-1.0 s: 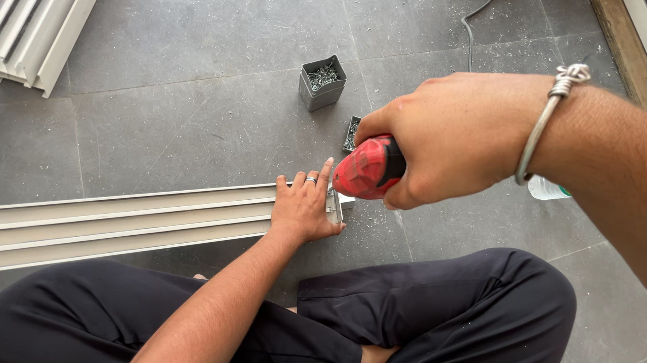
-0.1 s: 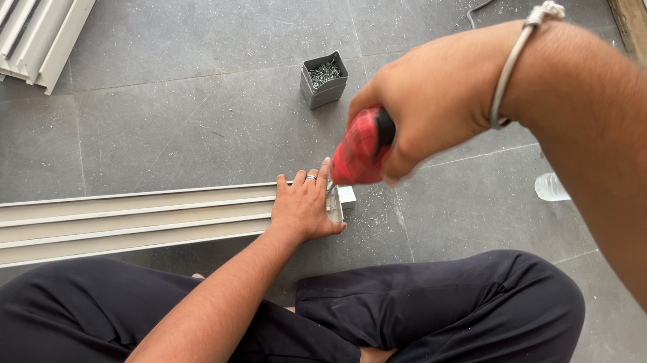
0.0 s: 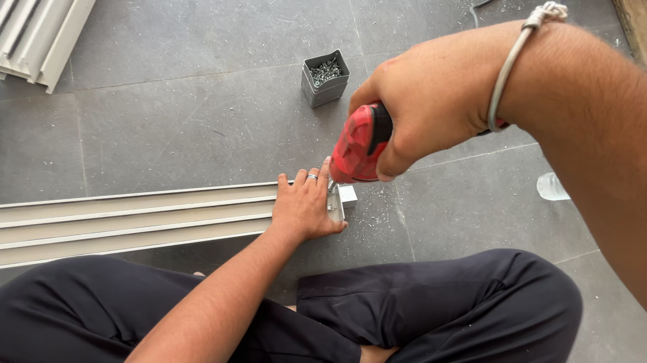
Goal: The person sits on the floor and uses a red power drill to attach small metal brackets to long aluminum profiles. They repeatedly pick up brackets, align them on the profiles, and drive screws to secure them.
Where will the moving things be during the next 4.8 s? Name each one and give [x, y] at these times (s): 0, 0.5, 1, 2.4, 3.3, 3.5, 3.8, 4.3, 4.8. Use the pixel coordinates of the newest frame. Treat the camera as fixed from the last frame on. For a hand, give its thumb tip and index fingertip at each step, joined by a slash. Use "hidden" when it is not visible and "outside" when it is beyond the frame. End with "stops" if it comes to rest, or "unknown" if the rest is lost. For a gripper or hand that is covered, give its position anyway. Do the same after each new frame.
red power drill: [361, 144] [495, 169] [470, 163] [456, 155] [410, 189] [409, 190] [414, 197] [542, 182] [487, 202]
small metal screw: hidden hidden hidden hidden [249, 111] [249, 118] [251, 145] [329, 136] [327, 204]
left hand: [343, 231]/[324, 158] [346, 229]/[324, 158] [347, 227]/[320, 164] [356, 127]/[352, 122] [239, 105]/[248, 104] [239, 116]/[250, 114] [244, 138]/[253, 141] [335, 229]/[309, 158] [337, 216]/[321, 155]
right hand: [395, 178]/[370, 135] [504, 195]/[483, 140] [504, 175]/[476, 151] [489, 166]/[450, 147] [437, 199]/[407, 172] [434, 199]/[405, 175] [439, 217]/[414, 176] [541, 217]/[527, 172] [501, 238]/[504, 178]

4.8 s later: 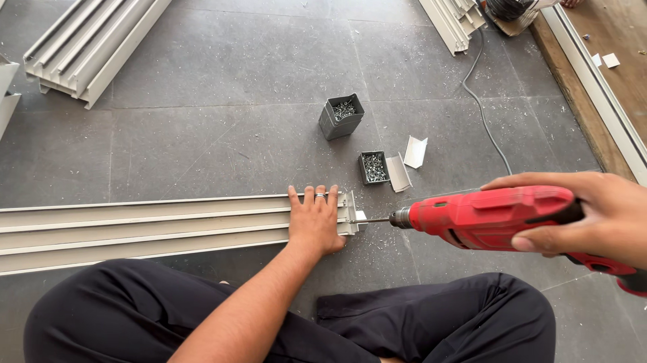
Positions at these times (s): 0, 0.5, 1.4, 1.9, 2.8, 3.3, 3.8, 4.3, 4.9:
red power drill: [490, 218] [464, 208] [468, 225] [462, 223] [517, 203] [463, 186] [454, 187] [445, 187] [448, 181]
long aluminum profile with end brackets: [167, 228] [167, 228] [167, 228] [167, 228] [167, 228] [167, 228] [38, 227] [26, 223] outside
left hand: [345, 241]/[332, 183] [359, 238]/[333, 189] [366, 248]/[341, 198] [366, 249]/[340, 199] [360, 242]/[334, 185] [293, 189]/[258, 144] [30, 174]/outside outside/[4, 231] outside
right hand: [507, 247]/[501, 199] [484, 236]/[466, 189] [501, 235]/[446, 223] [494, 225]/[433, 230] [529, 227]/[499, 203] [447, 215]/[467, 174] unknown

